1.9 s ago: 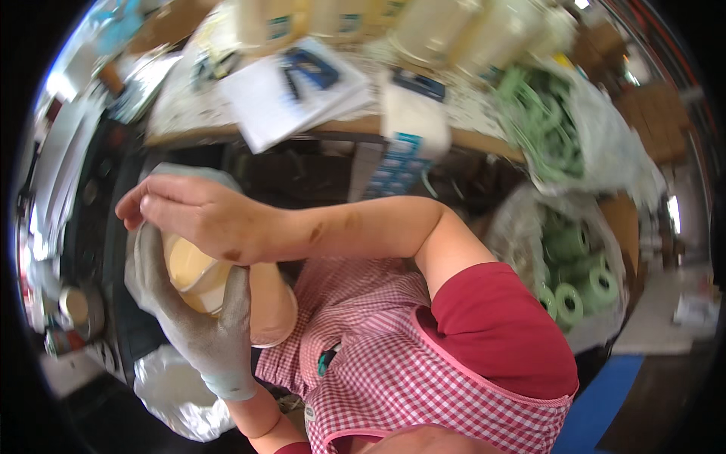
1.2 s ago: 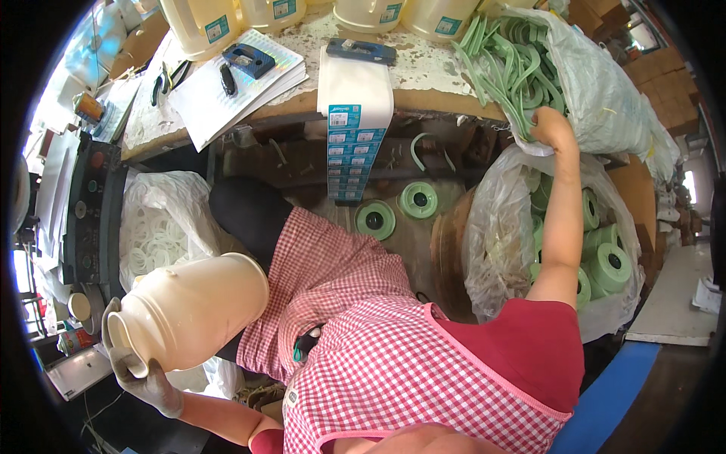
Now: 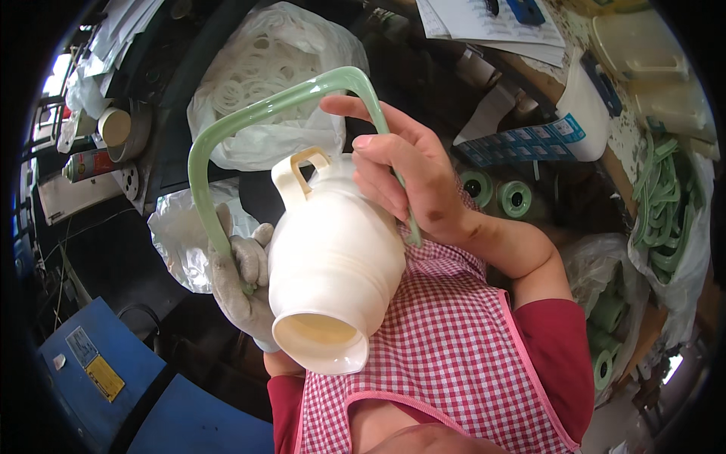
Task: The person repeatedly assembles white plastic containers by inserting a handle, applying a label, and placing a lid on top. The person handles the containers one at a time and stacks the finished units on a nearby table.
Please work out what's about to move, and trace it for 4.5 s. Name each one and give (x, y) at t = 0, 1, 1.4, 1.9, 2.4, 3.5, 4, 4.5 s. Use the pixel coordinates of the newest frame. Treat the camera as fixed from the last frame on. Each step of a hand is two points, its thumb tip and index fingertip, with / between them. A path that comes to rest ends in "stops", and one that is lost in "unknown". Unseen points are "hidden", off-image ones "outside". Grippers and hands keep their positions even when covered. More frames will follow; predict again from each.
white plastic jug: (335, 261) (351, 274) (263, 157) (614, 16) hidden hidden hidden hidden
white plastic jug: hidden hidden hidden (369, 352) (370, 364) (266, 340) (252, 361) (243, 372)
green plastic handle: (278, 100) (287, 121) (122, 416) hidden hidden hidden hidden hidden
white plastic scrap strip: hidden hidden hidden hidden hidden (296, 185) (347, 266) (333, 59)
left hand: (211, 253)/(226, 204) (258, 198)/(266, 158) (99, 290)/(95, 217) (294, 344)/(299, 344) (371, 336)/(365, 336) (171, 237)/(204, 170) (299, 295)/(288, 159) (336, 330)/(272, 202)
right hand: (363, 137)/(328, 111) (431, 126)/(365, 106) (423, 76)/(399, 85) unknown

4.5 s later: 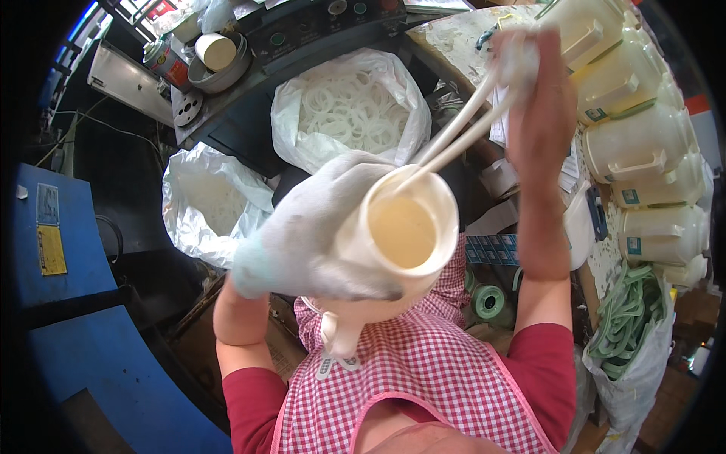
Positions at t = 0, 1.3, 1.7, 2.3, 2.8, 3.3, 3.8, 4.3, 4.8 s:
white plastic jug: (386, 255) (243, 250) (245, 255) (257, 234) (339, 231) (342, 233) (405, 244) (386, 247) (383, 246)
translucent sealing ring: hidden (381, 112) (371, 146) (299, 247) (295, 245) hidden hidden hidden hidden
strip of blue labels: (496, 250) (496, 250) (496, 250) (496, 250) (496, 250) (535, 246) (543, 238) (519, 247) (519, 247)
blue barcode label: hidden hidden hidden hidden hidden hidden (576, 227) (482, 275) (399, 281)
left hand: (397, 295)/(411, 174) (305, 256)/(243, 210) (306, 260)/(246, 215) (328, 269)/(287, 210) (332, 276)/(281, 214) (301, 138)/(309, 126) (343, 146)/(361, 161) (363, 152)/(367, 181) (359, 154)/(363, 185)
right hand: (500, 60)/(485, 75) (383, 114)/(385, 109) (391, 142)/(388, 130) (337, 269)/(301, 253) (344, 292)/(332, 285) (562, 243)/(574, 241) (576, 239)/(585, 236) (488, 283)/(494, 283) (404, 282)/(404, 266)

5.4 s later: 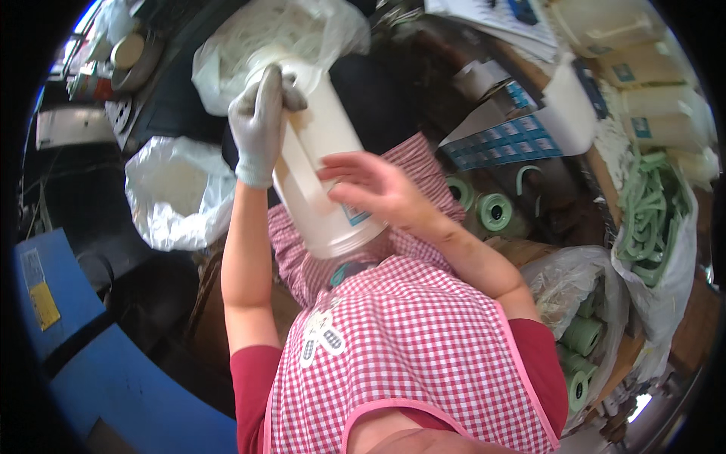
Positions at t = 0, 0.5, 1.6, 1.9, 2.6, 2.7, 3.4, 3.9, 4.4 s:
white plastic jug: (318, 159) (284, 159) (317, 155) (317, 157) (320, 161) (320, 162) (314, 150) (315, 155) (305, 151)
small logo sticker: hidden hidden hidden hidden hidden hidden (301, 125) (299, 125) (297, 152)
black utility knife: outside outside (515, 1) (516, 2) outside (513, 0) (350, 109) (332, 95) outside
left hand: (271, 72)/(290, 103) (163, 78)/(222, 34) (271, 45)/(272, 51) (273, 44)/(274, 52) (276, 44)/(277, 55) (274, 44)/(275, 54) (269, 122)/(256, 90) (282, 137)/(257, 95) (247, 27)/(242, 31)
right hand: (332, 191)/(324, 168) (398, 69)/(399, 88) (504, 5)/(513, 9) (503, 4)/(512, 8) (501, 3)/(514, 9) (499, 2)/(514, 7) (318, 116)/(340, 109) (315, 110)/(351, 86) (468, 18)/(475, 32)

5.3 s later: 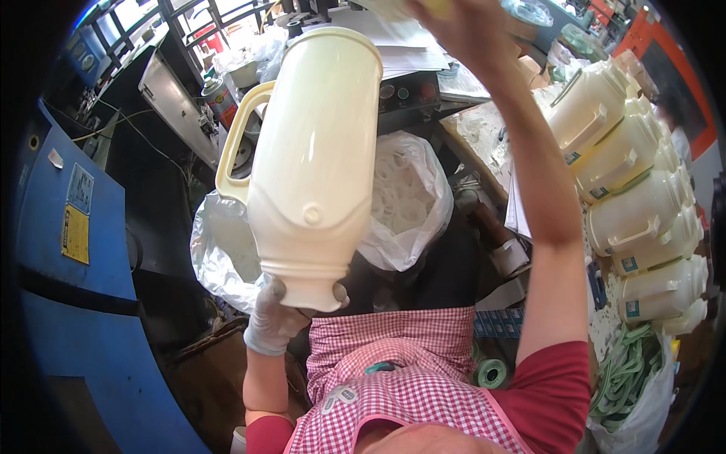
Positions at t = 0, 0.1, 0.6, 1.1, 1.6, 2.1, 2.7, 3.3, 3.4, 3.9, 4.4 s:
white plastic jug: (314, 165) (307, 160) (416, 17) hidden hidden hidden hidden hidden hidden hidden hidden
white plastic jug: (397, 9) (454, 22) (474, 268) (392, 221) (445, 295) (414, 305) (410, 307) (386, 331) (384, 332) (405, 335) (427, 338)
green plastic handle: hidden hidden hidden hidden hidden hidden (617, 300) (440, 201) (439, 208) (430, 227) (422, 234)
left hand: (271, 282)/(318, 245) (263, 266)/(315, 236) outside (381, 94)/(375, 64) (449, 258)/(452, 228) (391, 295)/(396, 234) (358, 281)/(396, 217) (351, 254)/(358, 230) (346, 258)/(351, 230) (362, 282)/(366, 257) (397, 270)/(403, 257)
right hand: outside (484, 34)/(501, 3) (547, 176)/(538, 159) (389, 127)/(397, 105) (524, 252)/(515, 208) (622, 371)/(619, 379) (632, 346)/(636, 331) (487, 250)/(460, 235) (487, 251)/(464, 237) (473, 260)/(453, 251) (493, 256)/(462, 241)

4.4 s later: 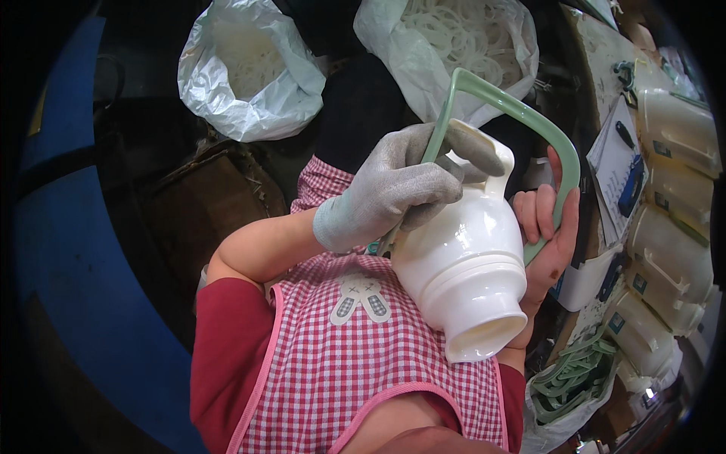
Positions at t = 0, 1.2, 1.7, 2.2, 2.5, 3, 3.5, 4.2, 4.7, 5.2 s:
white plastic jug: (463, 250) (682, 269) (676, 232) stops
white plastic jug: hidden hidden (218, 292) (212, 275) (235, 190) (471, 209) (522, 264) (235, 112) (222, 106) (337, 164)
green plastic handle: (516, 108) (700, 241) hidden hidden hidden hidden hidden (692, 198) hidden hidden
translucent sealing ring: hidden hidden hidden hidden hidden hidden hidden hidden (500, 48) (507, 126)
left hand: (474, 140)/(478, 123) (197, 122)/(222, 115) (244, 275)/(234, 298) (229, 272)/(223, 267) (254, 248)/(251, 224) (345, 100)/(364, 80) (533, 97)/(516, 99) (102, 183)/(107, 155) (83, 195)/(95, 147) (367, 188)/(337, 104)
right hand: (579, 190)/(551, 146) (670, 289)/(672, 302) (680, 219)/(686, 230) (614, 146)/(628, 142) (419, 56)/(396, 35) (598, 147)/(598, 112) (604, 139)/(559, 123) (483, 67)/(490, 57) (492, 64)/(505, 53) (492, 155)/(506, 132)

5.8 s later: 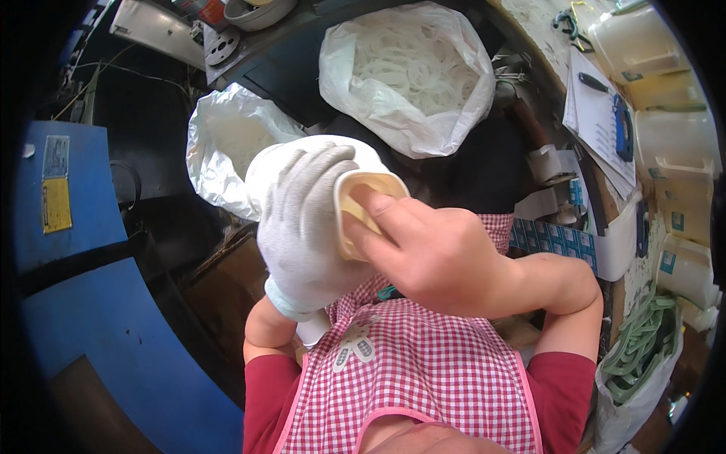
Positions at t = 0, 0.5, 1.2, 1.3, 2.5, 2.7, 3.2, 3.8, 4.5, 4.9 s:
white plastic jug: (329, 199) (368, 203) (350, 223) (282, 240) (421, 204) (418, 203) (422, 202) (429, 204) (397, 190) (413, 186)
blue barcode label: hidden hidden hidden hidden (471, 279) (444, 258) (431, 252) (454, 274) hidden hidden
black utility knife: (593, 83) (593, 83) (593, 83) (593, 83) (593, 83) (593, 83) (593, 83) (593, 83) (574, 75) (624, 135)
left hand: (371, 220)/(350, 166) (383, 249)/(384, 188) (390, 247)/(381, 177) (344, 223)/(328, 155) (427, 103)/(430, 123) (412, 98)/(414, 139) (410, 102)/(414, 139) (408, 79)/(409, 65) (400, 60)/(376, 54) (424, 64)/(418, 70)
right hand: (383, 246)/(357, 220) (410, 269)/(402, 256) (444, 286)/(432, 268) (552, 260)/(551, 261) (486, 283)/(497, 276) (452, 252)/(458, 236) (439, 250)/(449, 233) (472, 211)/(447, 206) (583, 60)/(593, 66) (614, 127)/(617, 126)

